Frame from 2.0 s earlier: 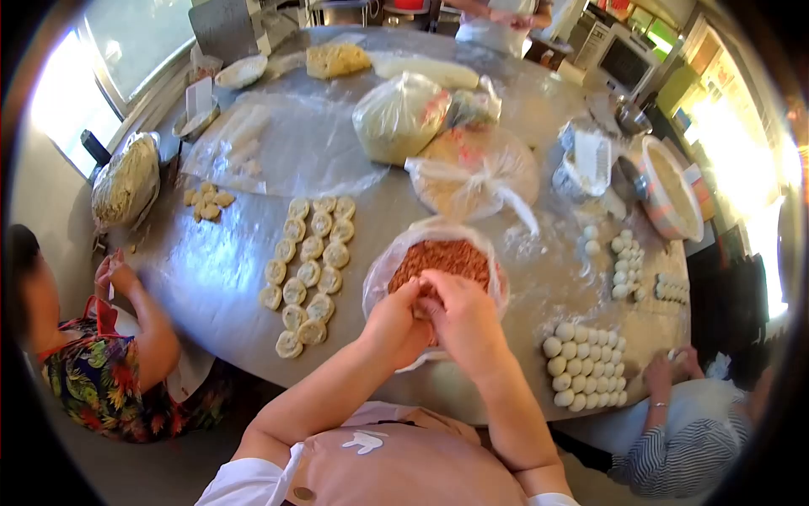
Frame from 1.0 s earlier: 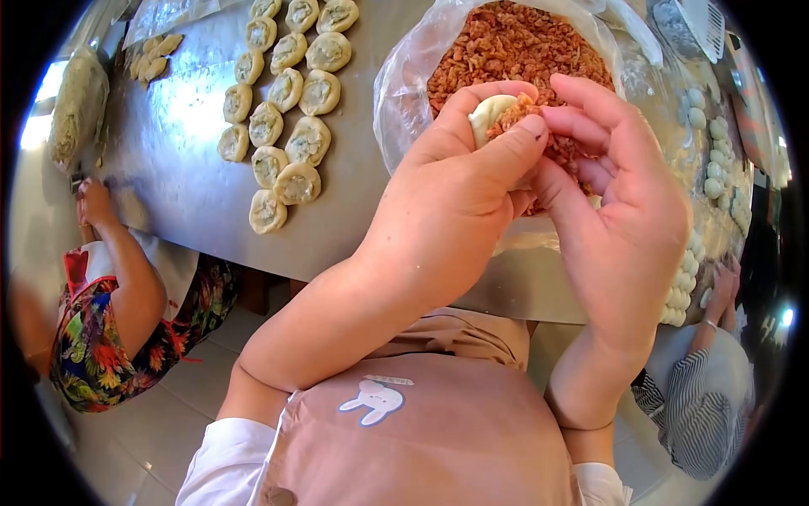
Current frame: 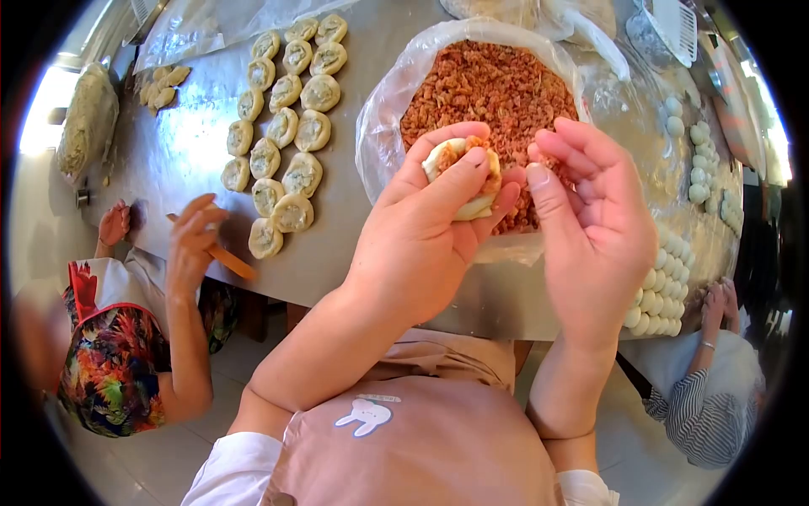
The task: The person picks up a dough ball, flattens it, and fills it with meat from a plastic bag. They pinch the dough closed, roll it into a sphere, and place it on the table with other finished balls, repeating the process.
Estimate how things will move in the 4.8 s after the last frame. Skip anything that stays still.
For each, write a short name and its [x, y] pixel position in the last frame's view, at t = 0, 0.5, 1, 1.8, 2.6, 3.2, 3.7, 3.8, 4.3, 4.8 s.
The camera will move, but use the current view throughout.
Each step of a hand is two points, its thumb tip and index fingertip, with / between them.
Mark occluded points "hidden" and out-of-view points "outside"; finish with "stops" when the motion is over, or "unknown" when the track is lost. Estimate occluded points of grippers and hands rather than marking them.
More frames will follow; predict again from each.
filled dough ball: [463, 177] [508, 189] [527, 224] [495, 192] hidden hidden hidden hidden [514, 320] [463, 243]
left hand: [467, 152]/[481, 128] [495, 187]/[526, 157] [528, 188]/[544, 139] [468, 151]/[520, 129] [530, 222]/[551, 171] [490, 188]/[527, 105] [485, 166]/[509, 221] [419, 129]/[465, 207] [483, 185]/[546, 240] [458, 185]/[535, 179]
right hand: [537, 169]/[550, 122] [456, 254]/[504, 144] [545, 213]/[522, 154] [570, 170]/[535, 83] [605, 171]/[517, 104] [631, 235]/[533, 86] [717, 289]/[619, 89] [574, 260]/[578, 115] [569, 239]/[463, 211] [570, 231]/[460, 198]

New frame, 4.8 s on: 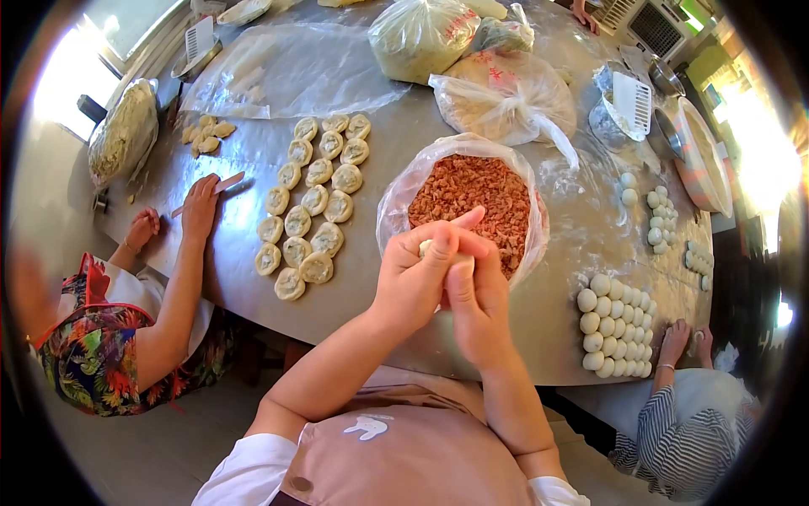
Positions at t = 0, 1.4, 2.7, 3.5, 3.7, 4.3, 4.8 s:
filled dough ball: [445, 259] [628, 214] stops
filled dough ball: [289, 285] hidden [287, 283] [412, 252] [451, 228] [456, 220] [454, 220]
left hand: [443, 234]/[485, 238] [415, 170]/[421, 168] [287, 289]/[268, 288] [415, 238]/[432, 231] [447, 207]/[461, 204] [455, 199]/[469, 192] [454, 200]/[464, 193]
right hand: [497, 255]/[444, 250] [621, 206]/[634, 215] [426, 226]/[437, 188] [474, 231]/[474, 210] [474, 213]/[476, 190] [468, 222]/[466, 188] [471, 229]/[475, 211]

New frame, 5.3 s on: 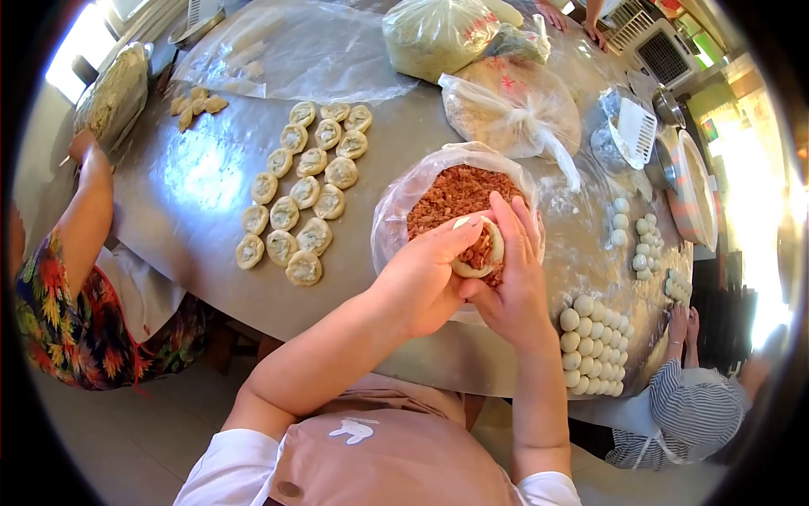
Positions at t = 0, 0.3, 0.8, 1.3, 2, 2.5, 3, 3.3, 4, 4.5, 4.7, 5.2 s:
filled dough ball: [477, 247] [474, 256] [468, 242] [477, 245] [491, 249] [456, 234] [454, 259] [454, 262] [515, 277] [627, 257] [617, 251] [616, 254]
left hand: [476, 220]/[499, 213] [477, 236]/[493, 226] [481, 249]/[492, 226] [491, 257]/[509, 228] [502, 249]/[513, 228] [388, 172]/[462, 152] [426, 218]/[466, 164] [416, 183]/[477, 196] [521, 268]/[521, 224] [456, 238]/[457, 236] unknown
right hand: [450, 288]/[501, 205] [448, 290]/[482, 222] [489, 245]/[478, 230] [515, 249]/[472, 205] [577, 251]/[540, 165] [480, 255]/[465, 219] [516, 242]/[447, 228] [514, 249]/[458, 225] [541, 252]/[510, 246] [620, 249]/[629, 257] [610, 245]/[621, 253] [653, 254]/[649, 260]

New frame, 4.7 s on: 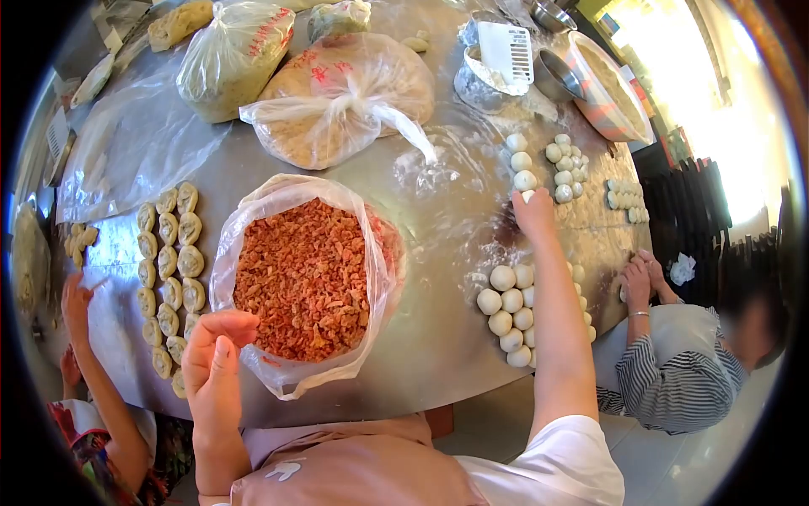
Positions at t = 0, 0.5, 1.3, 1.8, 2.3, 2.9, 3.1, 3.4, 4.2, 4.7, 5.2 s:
filled dough ball: [162, 362] [162, 362] [162, 362] [184, 393] [271, 320] [275, 291] [273, 296] [273, 304] [281, 322] [280, 303] [300, 321]
right hand: [516, 193]/[535, 194] [570, 189]/[569, 193] [251, 348]/[230, 299] [294, 322]/[284, 299] [277, 308]/[279, 291] [265, 308]/[243, 274] [283, 297]/[267, 258] [263, 363]/[261, 272] [267, 332]/[259, 298] [279, 307]/[267, 280] [310, 309]/[291, 245]

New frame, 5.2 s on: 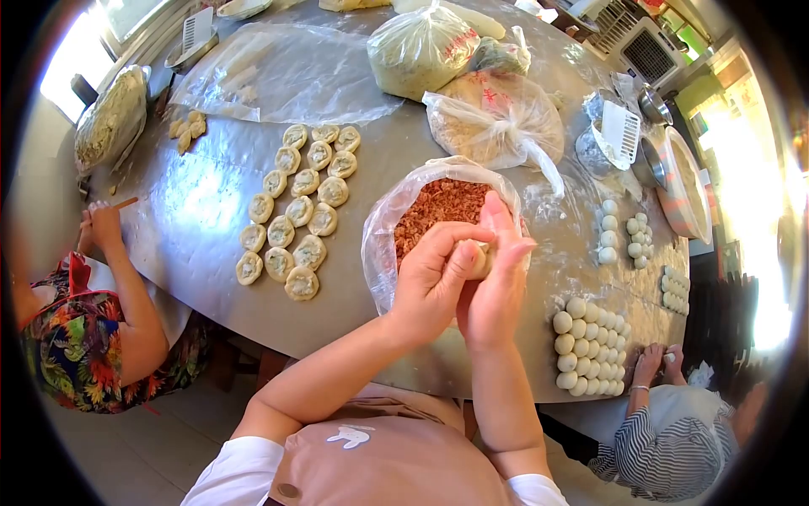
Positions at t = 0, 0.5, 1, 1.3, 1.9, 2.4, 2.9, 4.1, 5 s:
filled dough ball: [475, 259] hidden hidden hidden [466, 299] [425, 298] [441, 283] [538, 273] [608, 267]
left hand: [471, 250]/[484, 231] [429, 233]/[441, 182] [478, 339]/[494, 245] [477, 299]/[487, 260] [474, 307]/[459, 308] [411, 214]/[420, 275] [361, 233]/[432, 206] [416, 246]/[464, 209] [408, 249]/[424, 241]
right hand: [527, 236]/[495, 201] [464, 230]/[469, 218] [473, 229]/[477, 193] [459, 250]/[465, 212] [495, 274]/[503, 268] [503, 320]/[507, 306] [478, 280]/[447, 264] [558, 264]/[532, 264] [602, 261]/[611, 264]

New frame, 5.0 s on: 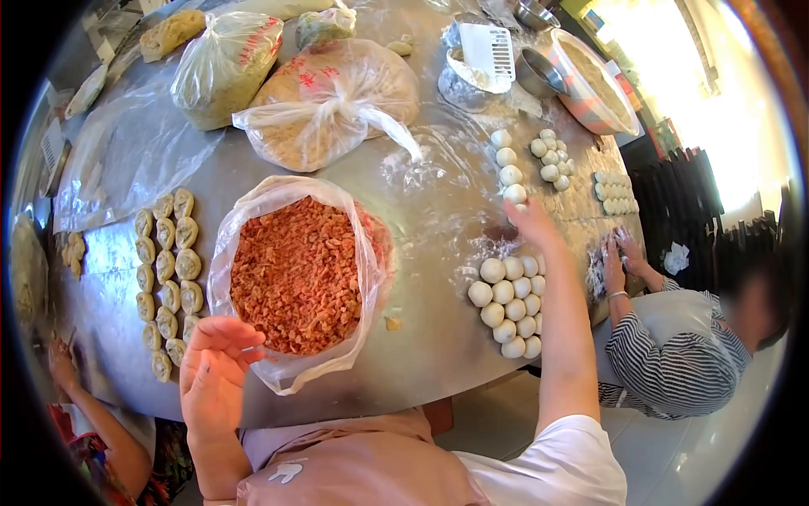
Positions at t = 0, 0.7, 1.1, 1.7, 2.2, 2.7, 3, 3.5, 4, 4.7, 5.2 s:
filled dough ball: [162, 364] [162, 364] [162, 364] [163, 362] [175, 368] [265, 306] [263, 296] [248, 303] [257, 325] [277, 313] hidden
left hand: [199, 351]/[228, 320] [150, 399]/[161, 379] [161, 398]/[166, 384] [166, 364]/[152, 363] [157, 363]/[169, 344] [237, 282]/[259, 267] [247, 284]/[265, 268] [228, 291]/[246, 273] [261, 312]/[274, 287] [247, 335]/[265, 278] [202, 426]/[219, 291]
right hand: [509, 204]/[524, 200] [534, 207]/[543, 198] [318, 296]/[318, 258] [280, 322]/[261, 290] [269, 303]/[269, 282] [251, 317]/[236, 288] [258, 303]/[239, 280] [271, 302]/[265, 249] [235, 381]/[245, 295] [299, 269]/[278, 253] [253, 316]/[242, 328]

